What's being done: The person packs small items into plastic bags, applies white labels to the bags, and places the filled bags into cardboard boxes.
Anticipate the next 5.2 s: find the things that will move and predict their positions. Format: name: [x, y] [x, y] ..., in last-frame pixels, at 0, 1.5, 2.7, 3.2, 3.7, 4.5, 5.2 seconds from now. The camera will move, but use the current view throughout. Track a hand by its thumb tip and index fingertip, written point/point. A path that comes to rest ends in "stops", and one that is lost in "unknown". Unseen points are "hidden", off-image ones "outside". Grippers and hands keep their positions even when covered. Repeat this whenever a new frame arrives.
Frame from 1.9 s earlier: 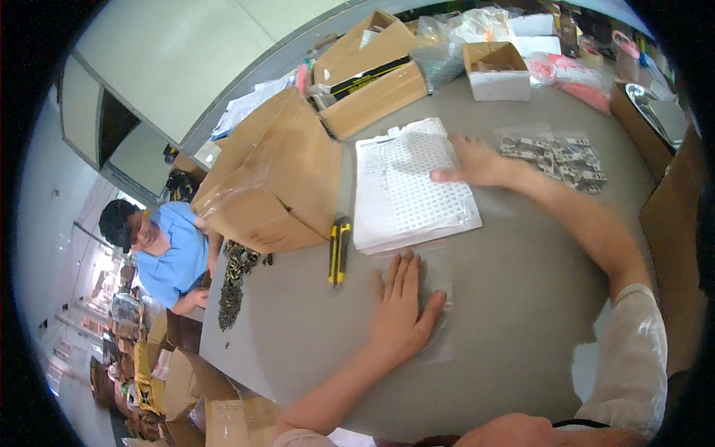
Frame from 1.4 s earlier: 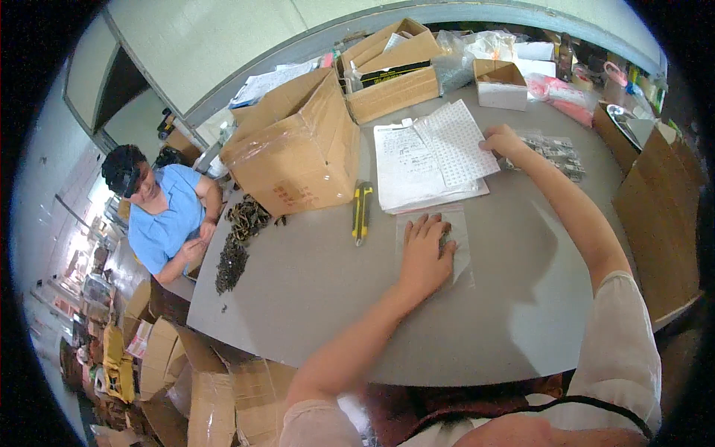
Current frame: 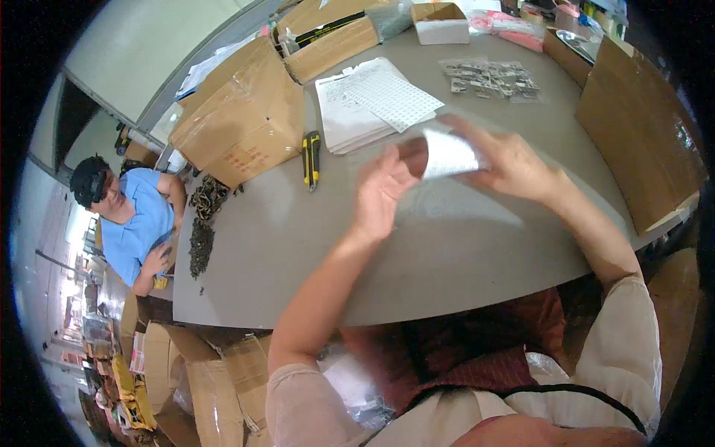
white numbered label sheet: [449, 154] [449, 168] [450, 203] [464, 227] [487, 262] stops
single clear zip bag: [404, 201] [404, 201] [404, 201] [382, 187] [412, 187] [401, 184] [403, 174]
left hand: [386, 148]/[415, 149] [430, 167]/[431, 168] [431, 174]/[433, 173] [461, 193]/[444, 196] [490, 225]/[477, 225] [493, 226]/[478, 228] [489, 227]/[463, 228]
right hand: [464, 182]/[447, 121] [456, 146]/[458, 144] [458, 164]/[457, 154] [400, 173]/[407, 160] [420, 163]/[423, 149] [418, 189]/[408, 155] [422, 161]/[416, 148]

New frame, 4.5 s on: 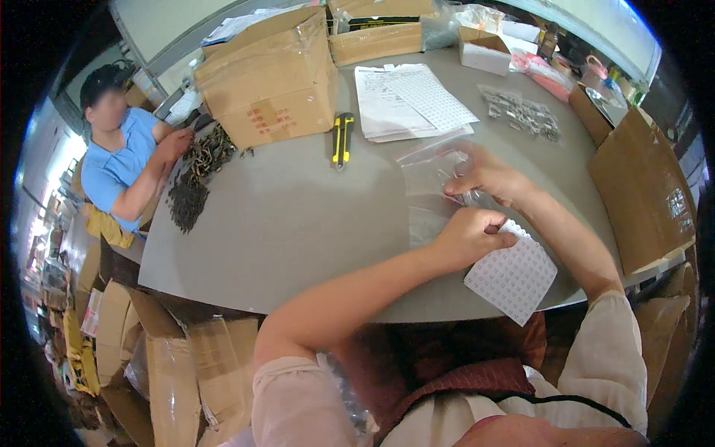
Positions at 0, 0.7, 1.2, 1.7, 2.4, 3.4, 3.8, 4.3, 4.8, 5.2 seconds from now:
white numbered label sheet: [512, 274] [509, 276] [509, 274] [504, 244] [489, 216] [459, 206] [418, 164] [380, 161] stops
single clear zip bag: [439, 184] [448, 175] [434, 181] [647, 134] hidden hidden hidden hidden hidden hidden
stack of red-striped zip bags: [551, 85] [551, 85] [551, 85] [551, 85] [551, 85] [546, 86] [539, 80] [530, 134] [479, 163] [522, 146]
clear wrapper with red print: [551, 85] [551, 85] [551, 85] [551, 85] [551, 85] [546, 86] [539, 80] [530, 134] [479, 163] [522, 146]
left hand: [511, 242]/[496, 243] [508, 243]/[483, 240] [507, 241]/[491, 240] [481, 213]/[472, 214] [459, 189]/[459, 186] [432, 185]/[426, 176] [391, 144]/[380, 130] [474, 149]/[493, 180] [460, 166]/[454, 158] [484, 174]/[471, 142]
right hand: [450, 193]/[442, 160] [463, 168]/[454, 155] [453, 196]/[442, 174] [645, 136]/[641, 114] [635, 94]/[632, 73] [560, 97]/[558, 100] [579, 70]/[574, 72] [594, 88]/[586, 89] [512, 186]/[517, 142] [553, 154]/[557, 131]

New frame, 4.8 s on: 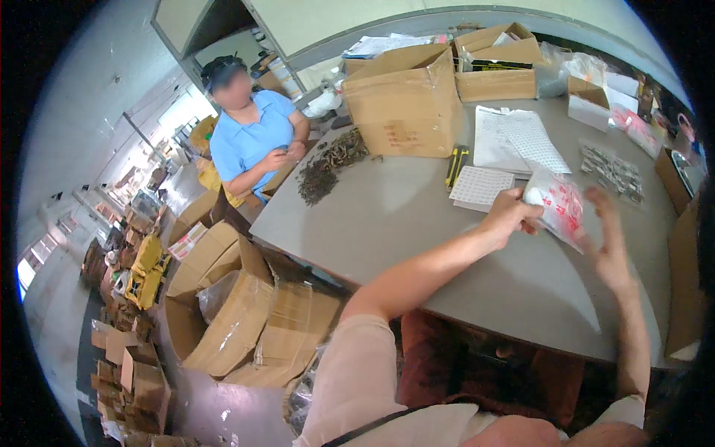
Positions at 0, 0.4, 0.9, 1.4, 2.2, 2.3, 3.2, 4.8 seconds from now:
stack of red-striped zip bags: [557, 208] [597, 200] [560, 230] [564, 240] [573, 260] [567, 256] [578, 247] [551, 291]
clear wrapper with red print: [557, 208] [596, 200] [561, 232] [565, 241] [571, 260] [564, 255] [578, 249] [565, 300]
left hand: [543, 209]/[542, 202] [559, 218]/[556, 190] [542, 213]/[539, 188] [548, 208]/[545, 196] [568, 250]/[566, 270] [567, 250]/[564, 267] [559, 254]/[549, 270] [509, 337]/[535, 314]
right hand: [583, 236]/[592, 196] [628, 214]/[635, 192] [601, 235]/[601, 224] unknown

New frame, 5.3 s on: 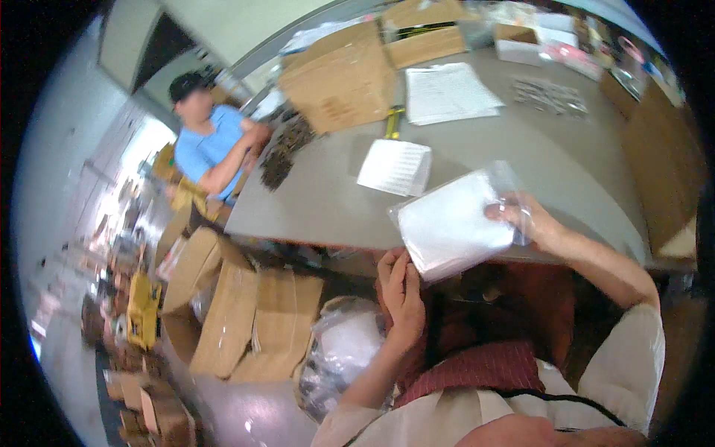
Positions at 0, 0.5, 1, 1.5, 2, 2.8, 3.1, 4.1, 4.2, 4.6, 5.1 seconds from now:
white numbered label sheet: [394, 168] [370, 211] hidden hidden hidden [356, 192] [356, 192] [296, 219] [317, 212] [368, 201] [368, 201]
stack of red-striped zip bags: [456, 223] [442, 186] [366, 214] [378, 201] [372, 207] [408, 169] [419, 159] [439, 134] [439, 134] [458, 103] [415, 159]
clear wrapper with red print: [458, 221] [441, 187] [352, 218] [298, 305] [356, 326] [356, 326] [356, 326] [356, 326] [356, 326] hidden hidden
left hand: [412, 268]/[408, 251] [367, 234]/[367, 223] [313, 255]/[314, 255] [289, 337]/[289, 343] [340, 272]/[354, 263] [385, 162]/[395, 150] [388, 143]/[403, 136] [349, 204]/[317, 199] [377, 208]/[344, 195] [445, 176]/[431, 175] [405, 150]/[425, 150]
right hand: [490, 213]/[484, 210] [461, 193]/[454, 191] [376, 208]/[373, 211] [395, 180]/[391, 189] [381, 188]/[379, 194] [433, 185]/[413, 135] [431, 165]/[422, 141] [454, 139]/[461, 108] [451, 138]/[459, 106] [474, 111]/[483, 77] [430, 194]/[422, 146]

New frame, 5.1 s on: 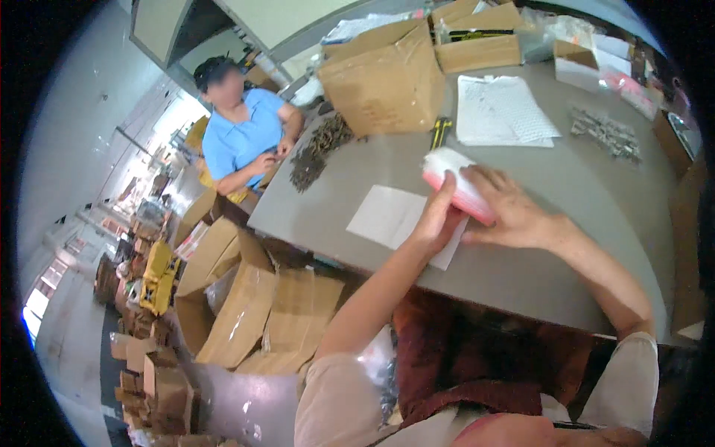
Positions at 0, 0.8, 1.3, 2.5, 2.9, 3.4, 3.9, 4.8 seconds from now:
white numbered label sheet: [400, 222] [400, 222] [400, 222] [400, 222] [400, 222] [400, 222] [400, 222] [404, 278]
stack of red-striped zip bags: [458, 186] [473, 190] [481, 191] [492, 189] [486, 190] [485, 189] [492, 162] [364, 208]
left hand: [449, 174]/[470, 174] [474, 191]/[475, 176] [476, 191]/[475, 175] [467, 192]/[467, 174] [470, 186]/[467, 171] [463, 188]/[467, 178] [452, 197]/[455, 189] [382, 302]/[390, 289]
right hand: [470, 229]/[469, 172] [487, 206]/[482, 171] [497, 181]/[491, 165] [476, 211]/[463, 174] [487, 191]/[469, 170] [501, 224]/[471, 183] [518, 164]/[502, 145] [385, 168]/[379, 166]

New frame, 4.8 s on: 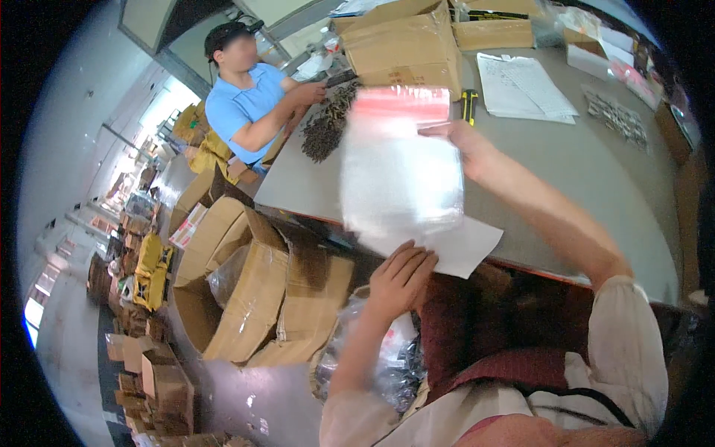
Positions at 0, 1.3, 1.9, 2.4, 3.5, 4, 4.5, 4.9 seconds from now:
white numbered label sheet: [447, 244] [493, 206] [582, 187] [617, 168] [588, 246] [589, 261] [586, 266] [591, 281]
stack of red-striped zip bags: [402, 170] [514, 182] [490, 180] stops
single clear zip bag: hidden hidden hidden hidden [544, 195] [539, 185] [544, 188] [585, 205]
left hand: [423, 270]/[434, 255] [452, 197]/[451, 180] [559, 172]/[554, 157] [579, 179]/[563, 138] [560, 215]/[555, 214] [566, 231]/[560, 227] [562, 235]/[559, 228] [571, 243]/[567, 236]
right hand: [424, 130]/[414, 129] [542, 165]/[529, 139] [599, 173]/[588, 159] [616, 187]/[621, 162] [586, 208]/[587, 202] [571, 150]/[565, 149] [563, 196]/[565, 191] [593, 207]/[600, 198]

